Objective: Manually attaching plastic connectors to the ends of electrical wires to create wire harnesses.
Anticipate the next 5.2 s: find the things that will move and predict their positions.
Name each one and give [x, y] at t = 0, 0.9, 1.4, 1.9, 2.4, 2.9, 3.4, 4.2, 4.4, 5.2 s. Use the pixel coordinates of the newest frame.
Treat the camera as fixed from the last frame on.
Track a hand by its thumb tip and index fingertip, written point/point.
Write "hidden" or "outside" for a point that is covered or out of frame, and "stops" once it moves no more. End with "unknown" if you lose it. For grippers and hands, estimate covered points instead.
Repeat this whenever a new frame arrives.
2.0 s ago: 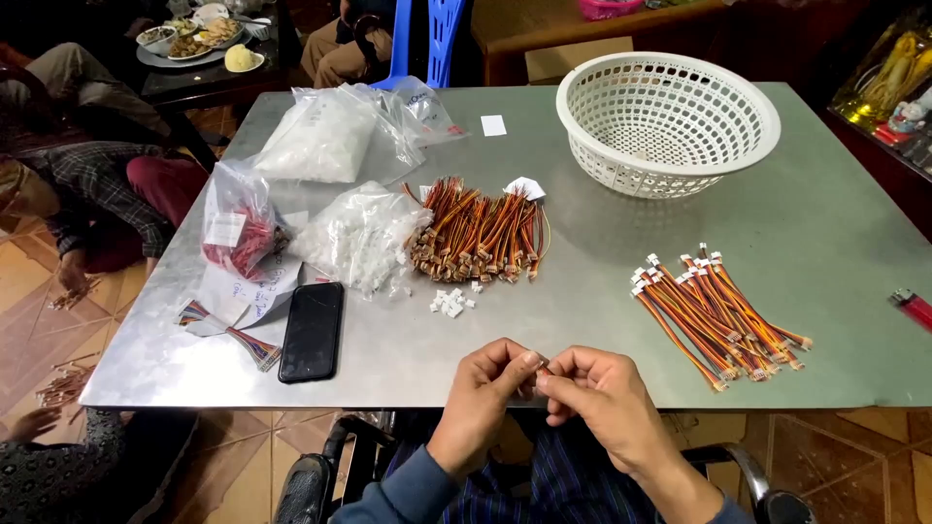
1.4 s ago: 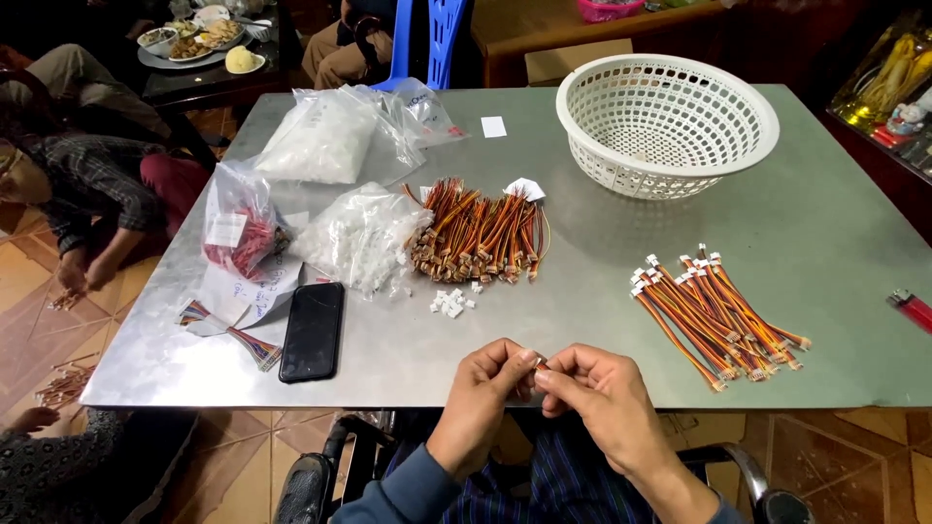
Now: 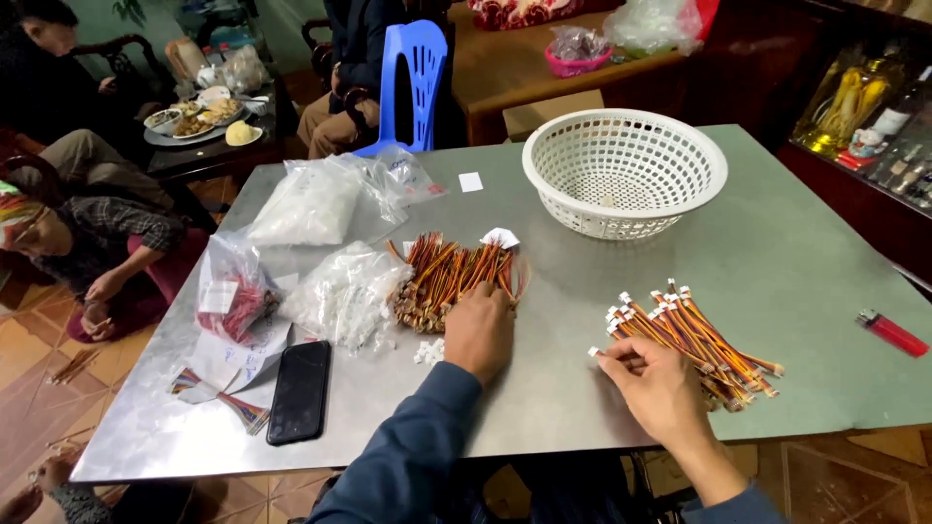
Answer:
orange-red wire harness: [612, 360] [639, 393] stops
orange-red wire harness: hidden [539, 382] [545, 415] [533, 483] [550, 512] [526, 437] [576, 438] [570, 437] [565, 439] [534, 416]
left hand: [502, 308]/[497, 320] [527, 439]/[519, 462] [536, 474]/[523, 496] [523, 413]/[518, 418] [533, 439]/[514, 448] [518, 422]/[511, 434] [455, 360]/[453, 346] [503, 394]/[508, 390] [507, 397]/[515, 395] [512, 405]/[520, 400]
right hand: [601, 359]/[605, 363] [526, 406]/[532, 410] [546, 381]/[549, 382] [515, 425]/[522, 445] [513, 455]/[535, 468] [517, 437]/[525, 454] [539, 408]/[546, 420] [532, 412]/[532, 421] [529, 417]/[530, 426] [532, 416]/[539, 432]

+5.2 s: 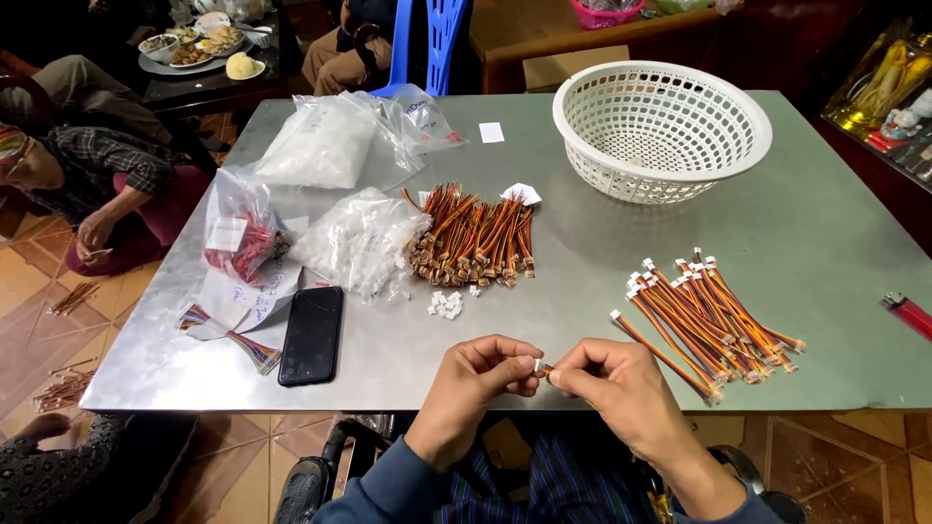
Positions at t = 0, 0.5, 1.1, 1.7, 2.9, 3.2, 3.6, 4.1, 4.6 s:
orange-red wire harness: [553, 374] [552, 370] [553, 368] [555, 365] [550, 365] [547, 367] [556, 381] [568, 399] [549, 374]
left hand: [534, 361]/[540, 357] [532, 362]/[540, 360] [538, 357]/[542, 355] [539, 357]/[546, 354] [539, 356]/[546, 357] [534, 352]/[544, 355] [536, 360]/[539, 370] [526, 351]/[524, 378] [530, 353]/[533, 376]
right hand: [552, 374]/[557, 390] [556, 373]/[555, 390] [555, 372]/[553, 384] [558, 368]/[558, 380] [553, 369]/[552, 373] [547, 367]/[545, 378] [542, 373]/[541, 385] [546, 366]/[537, 384] [540, 375]/[547, 393]

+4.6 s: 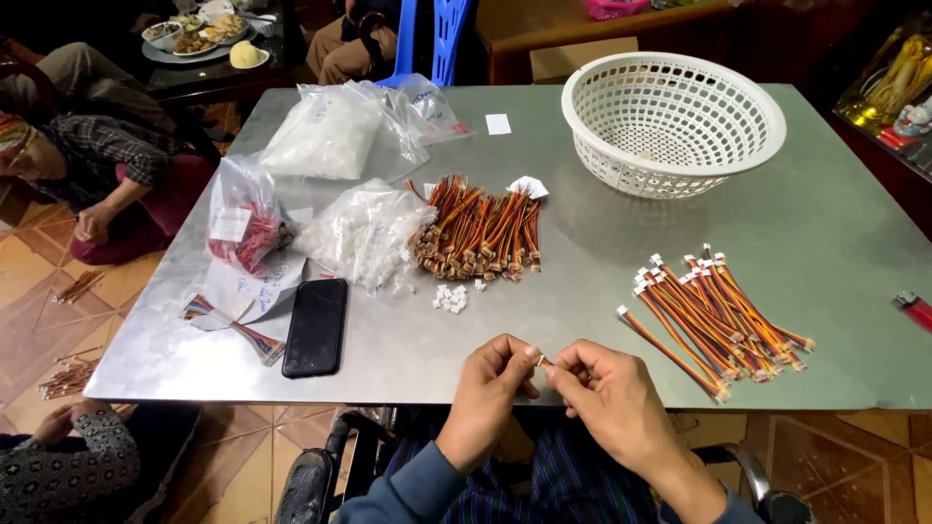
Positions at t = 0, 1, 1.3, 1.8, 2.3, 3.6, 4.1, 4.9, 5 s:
orange-red wire harness: [556, 370] [592, 384] [645, 317] [658, 318] [686, 350] stops
orange-red wire harness: hidden hidden hidden hidden [495, 274] [561, 396] [571, 468] [598, 379] [600, 382]
small white plastic connector: [542, 360] [564, 344] [626, 306] [639, 302] hidden [640, 304] stops
left hand: [536, 347]/[538, 371] [559, 333]/[557, 345] [490, 250]/[479, 248] [466, 254]/[473, 249] [522, 286]/[512, 272] [551, 451]/[537, 419] [558, 395]/[538, 404] [488, 285]/[480, 283] [488, 283]/[481, 285]
right hand: [545, 370]/[552, 389] [563, 352]/[563, 362] [615, 316]/[628, 293] [643, 324]/[645, 301] [597, 332]/[593, 328] [559, 361]/[561, 370] [538, 414]/[567, 427] [573, 353]/[574, 363] [571, 351]/[574, 366]

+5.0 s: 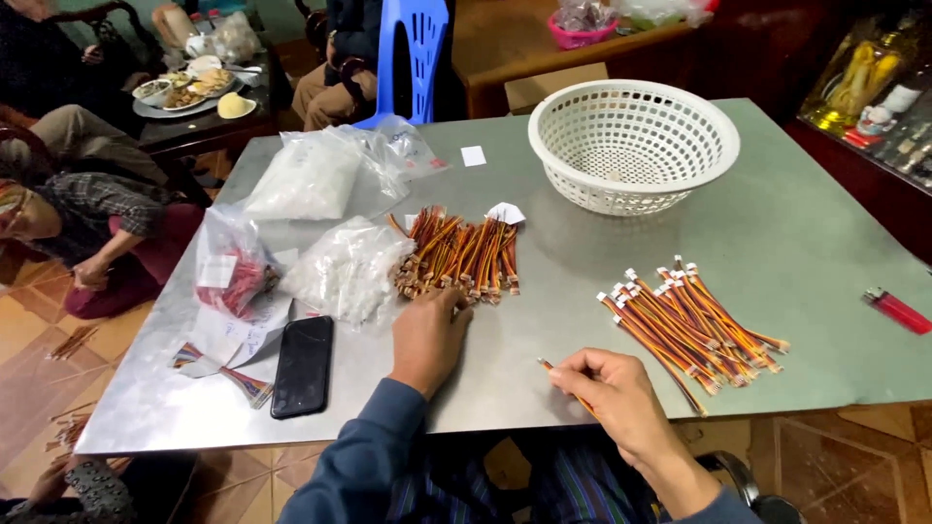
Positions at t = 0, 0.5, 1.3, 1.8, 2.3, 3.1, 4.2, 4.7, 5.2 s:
orange-red wire harness: [582, 400] [551, 381] [536, 390] [538, 395] [535, 397] [529, 391] [624, 328] [632, 336] [660, 366]
small white plastic connector: hidden hidden [519, 383] [521, 391] [522, 392] hidden [600, 314] [611, 324] [608, 325]
left hand: [469, 311]/[462, 313] [514, 368]/[514, 369] [518, 377]/[529, 377] [521, 390]/[528, 382] [519, 387]/[526, 386] [521, 383]/[526, 394] [498, 294]/[479, 290] [479, 285]/[465, 290] [510, 369]/[510, 365]
right hand: [552, 372]/[556, 387] [546, 380]/[546, 393] [539, 390]/[541, 404] [541, 398]/[545, 412] [531, 395]/[536, 409] [526, 393]/[522, 406] [609, 329]/[611, 331] [611, 331]/[615, 324] [531, 361]/[526, 355]

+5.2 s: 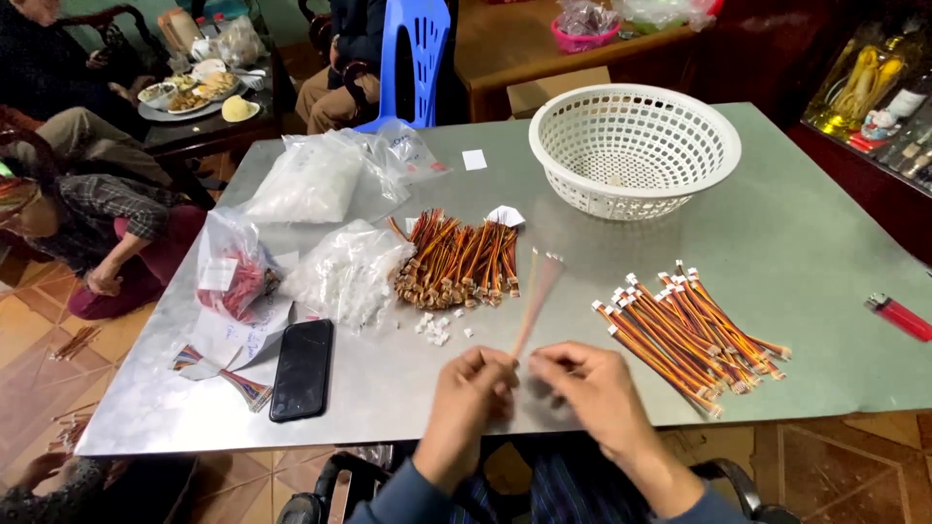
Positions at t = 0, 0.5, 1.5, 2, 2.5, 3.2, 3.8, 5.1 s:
orange-red wire harness: [530, 313] [528, 375] [540, 491] [563, 454] [588, 427] [580, 427] [531, 400] [531, 401]
small white plastic connector: hidden hidden hidden hidden hidden [501, 377] [511, 387] [514, 396]
left hand: [511, 374]/[511, 370] [519, 436]/[518, 445] [521, 410]/[518, 417] [524, 381]/[518, 398] [474, 322]/[467, 330] [503, 377]/[504, 376] [510, 382]/[519, 384] [514, 393]/[521, 391]
right hand: [532, 366]/[527, 360] [517, 400]/[518, 406] [514, 431]/[532, 448] [525, 398]/[523, 409] [546, 382]/[550, 396] [539, 390]/[536, 395] [532, 399]/[532, 410] [528, 397]/[529, 414]

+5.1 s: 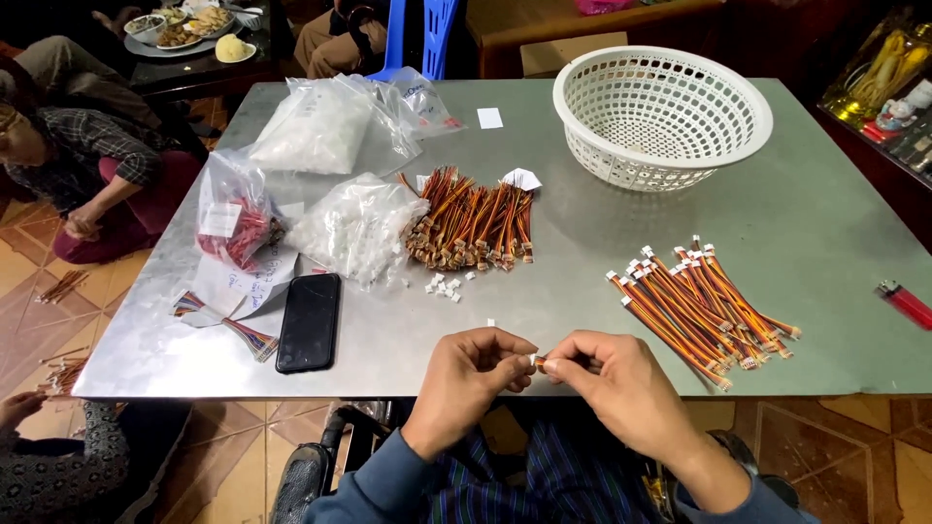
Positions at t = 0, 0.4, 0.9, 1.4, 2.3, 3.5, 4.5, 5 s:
orange-red wire harness: [550, 365] [548, 364] [541, 362] [541, 366] [642, 296] [667, 324] stops
orange-red wire harness: hidden hidden hidden hidden hidden [581, 316] [555, 343] [554, 404]
small white plastic connector: [533, 360] [534, 357] [533, 355] [533, 357] [610, 275] stops
left hand: [529, 358]/[536, 356] [532, 355]/[536, 353] [526, 346]/[534, 351] [525, 345]/[527, 368] [510, 320]/[504, 325] [551, 352]/[562, 380] [533, 400]/[530, 414] [532, 400]/[526, 401]
right hand: [544, 362]/[543, 378] [541, 364]/[544, 378] [540, 362]/[539, 378] [542, 362]/[537, 375] [624, 296]/[629, 281] [548, 332]/[550, 352] [549, 348]/[553, 355] [547, 357]/[558, 372]

